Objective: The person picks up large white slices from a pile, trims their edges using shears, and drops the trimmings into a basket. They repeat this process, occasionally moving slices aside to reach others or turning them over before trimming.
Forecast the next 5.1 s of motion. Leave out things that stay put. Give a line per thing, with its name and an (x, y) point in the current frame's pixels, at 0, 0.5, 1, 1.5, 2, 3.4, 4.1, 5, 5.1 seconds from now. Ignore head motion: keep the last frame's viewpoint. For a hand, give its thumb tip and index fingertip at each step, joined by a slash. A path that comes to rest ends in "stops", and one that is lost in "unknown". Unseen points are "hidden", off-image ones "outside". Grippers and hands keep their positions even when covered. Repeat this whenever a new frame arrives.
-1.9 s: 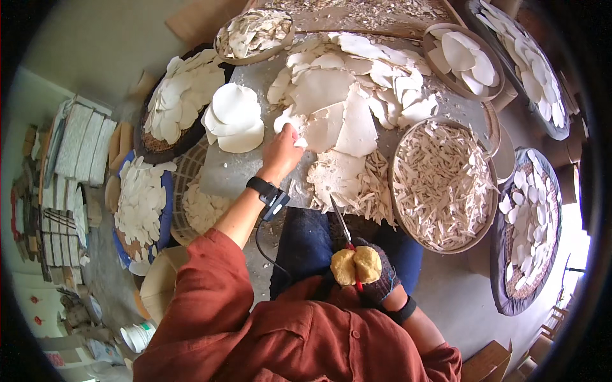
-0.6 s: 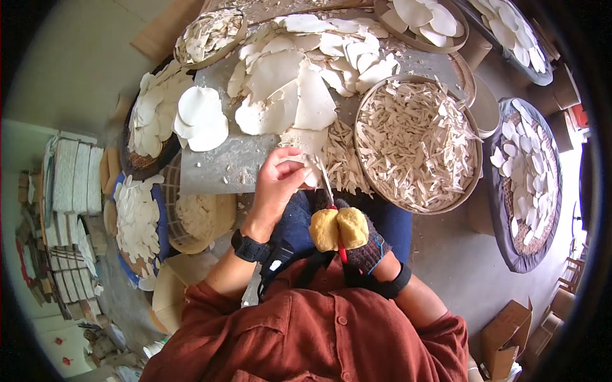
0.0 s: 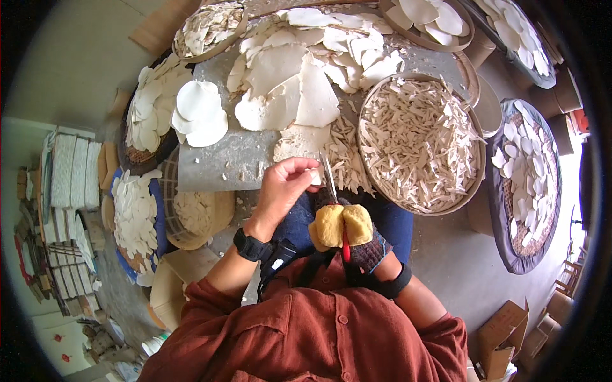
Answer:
shears with yellow padded handles: (338, 204) (330, 206) (331, 221) (323, 227) (333, 227) (339, 217) (357, 203) stops
small white slice fragment: (315, 177) (308, 161) (208, 175) hidden hidden hidden hidden hidden hidden
large white slice: (274, 67) (274, 67) (274, 67) (274, 67) (274, 67) (279, 64) (269, 103) (299, 143) (304, 143)
left hand: (313, 171)/(315, 166) (303, 165)/(303, 154) (207, 178)/(207, 167) (284, 147)/(284, 142) (308, 150)/(306, 145) (284, 85)/(282, 61) (254, 113)/(252, 96) (293, 154)/(273, 132) (299, 153)/(279, 130)
right hand: (329, 227)/(323, 215) (323, 221)/(316, 215) (325, 241)/(326, 235) (322, 256)/(321, 237) (328, 256)/(327, 233) (334, 249)/(335, 226) (354, 210)/(345, 206) (364, 214)/(339, 209) (368, 216)/(344, 210)

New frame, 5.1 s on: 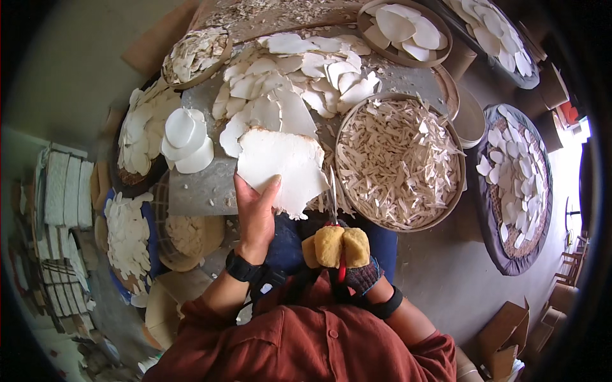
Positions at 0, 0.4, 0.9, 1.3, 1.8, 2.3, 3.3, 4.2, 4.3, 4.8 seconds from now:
shears with yellow padded handles: (337, 223) (346, 231) (343, 235) (332, 241) (326, 221) (323, 220) (318, 225) (325, 227) stops
large white slice: (281, 170) (301, 160) (290, 202) (263, 208) (257, 182) (272, 188) (270, 198) (273, 214) (273, 219) (271, 194)
left hand: (278, 180)/(259, 158) (292, 169)/(273, 140) (268, 198)/(273, 195) (250, 206)/(253, 211) (247, 192)/(234, 168) (262, 198)/(247, 169) (263, 206)/(249, 168) (264, 218)/(263, 176) (265, 223)/(270, 181) (247, 202)/(228, 185)
right hand: (347, 236)/(324, 231) (341, 255)/(336, 238) (361, 271)/(345, 247) (337, 284)/(328, 255) (327, 236)/(317, 232) (316, 239)/(308, 228) (312, 242)/(306, 235) (314, 247)/(310, 237) (316, 250)/(312, 237) (322, 239)/(316, 236)

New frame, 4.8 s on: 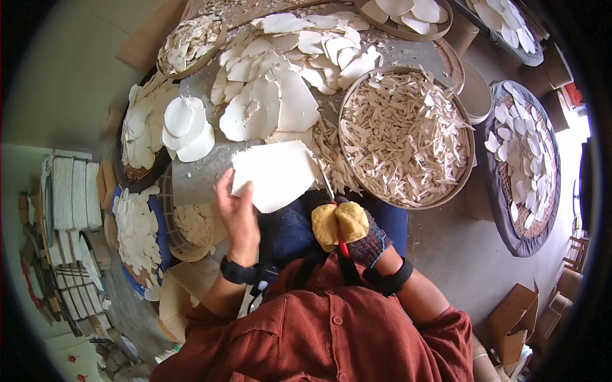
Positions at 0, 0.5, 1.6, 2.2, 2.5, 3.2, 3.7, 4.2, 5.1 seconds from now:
shears with yellow padded handles: (334, 202) (341, 202) (339, 197) (338, 198) (335, 203) (331, 224) (336, 216) (343, 205) (358, 207)
large white slice: (274, 175) (286, 171) (286, 172) (295, 180) (288, 183) (237, 196) hidden hidden hidden
small white slice fragment: hidden hidden hidden hidden hidden hidden hidden (282, 149) (343, 168)
left hand: (251, 184)/(231, 169) (274, 183)/(248, 154) (268, 176)/(256, 155) (287, 185)/(267, 150) (283, 187)/(266, 154) (230, 192)/(236, 160) (262, 107)/(260, 106) (280, 141)/(277, 140) (341, 166)/(341, 162)
right hand: (330, 219)/(324, 217) (335, 221)/(329, 214) (326, 224)/(323, 213) (332, 218)/(324, 211) (328, 224)/(320, 218) (331, 248)/(330, 236) (336, 236)/(330, 230) (347, 228)/(334, 224) (349, 229)/(346, 219)

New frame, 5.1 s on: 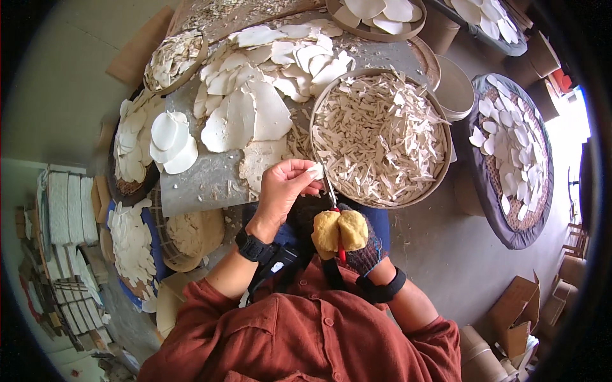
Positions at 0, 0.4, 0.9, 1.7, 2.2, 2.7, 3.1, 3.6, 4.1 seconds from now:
shears with yellow padded handles: (336, 209) (324, 206) (318, 208) (300, 223) (307, 226) (321, 213) (317, 213) (320, 214) (323, 202)
small white slice fragment: (316, 172) (303, 164) (295, 171) hidden hidden hidden hidden hidden hidden
large cracked white slice: (229, 122) (229, 122) (229, 122) (229, 122) (242, 115) (231, 127) (217, 143) (243, 149) (252, 180)
left hand: (313, 170)/(315, 166) (303, 167)/(302, 155) (289, 171)/(289, 162) (190, 164)/(181, 151) (226, 140)/(218, 134) (213, 155)/(208, 146) (210, 167)/(203, 154) (244, 170)/(250, 166) (243, 201)/(250, 191)
right hand: (327, 232)/(324, 222) (320, 224)/(312, 217) (313, 235)/(309, 220) (300, 245)/(300, 233) (305, 248)/(305, 238) (315, 240)/(312, 229) (311, 238)/(305, 229) (312, 243)/(309, 229) (327, 216)/(313, 210)

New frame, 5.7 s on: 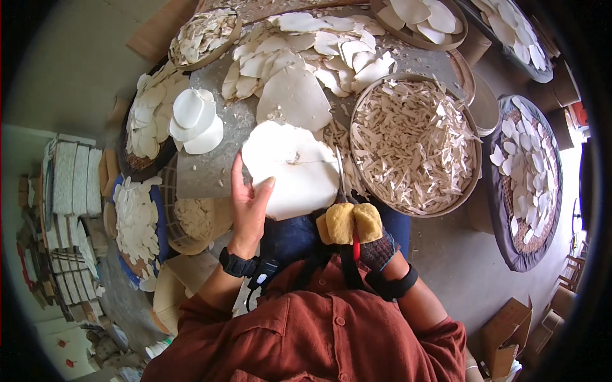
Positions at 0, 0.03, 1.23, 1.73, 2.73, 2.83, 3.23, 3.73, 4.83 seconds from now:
shears with yellow padded handles: (347, 202) (347, 201) (346, 206) (345, 208) (370, 209) stops
large cracked white slice: (291, 170) (292, 170) (292, 169) (292, 173) (325, 177) (329, 183) (327, 188) (322, 196) (282, 131)
left hand: (268, 179)/(239, 151) (269, 180)/(242, 151) (271, 176)/(254, 147) (272, 175)/(258, 142) (305, 170)/(303, 134) (310, 172)/(310, 135) (310, 177)/(314, 141) (311, 186)/(317, 151) (275, 158)/(272, 144)
right hand: (336, 231)/(333, 217) (338, 227)/(333, 215) (334, 235)/(330, 219) (345, 231)/(334, 222) (359, 237)/(360, 222) (360, 237)/(361, 221) (358, 236)/(359, 221) (356, 235)/(356, 224) (354, 230)/(354, 218)

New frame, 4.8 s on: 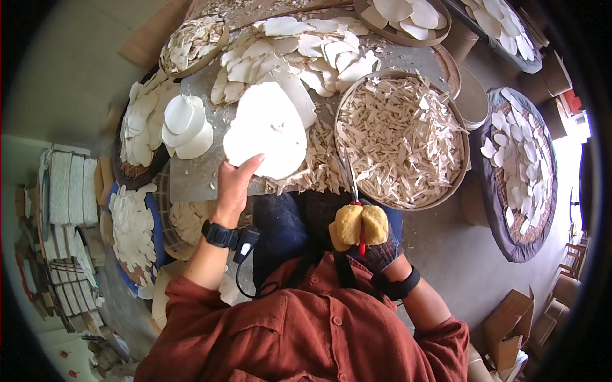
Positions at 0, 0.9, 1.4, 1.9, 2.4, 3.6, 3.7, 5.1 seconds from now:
shears with yellow padded handles: (357, 202) (349, 198) (348, 200) (345, 202) (348, 197) (345, 205) (345, 206) (338, 216)
large cracked white slice: (267, 132) (290, 172) (292, 171) (286, 167) (291, 169) (279, 163) (279, 164) (280, 176)
left hand: (262, 158)/(259, 145) (274, 195)/(259, 164) (270, 191)/(253, 164) (268, 184)/(247, 158) (270, 187)/(252, 157) (257, 170)/(233, 142) (255, 168)/(231, 141) (259, 172)/(249, 140)
right hand: (343, 227)/(343, 215) (337, 227)/(332, 212) (337, 229)/(336, 215) (336, 229)/(335, 218) (336, 226)/(338, 215) (336, 235)/(334, 216) (335, 236)/(333, 218) (338, 235)/(331, 226)

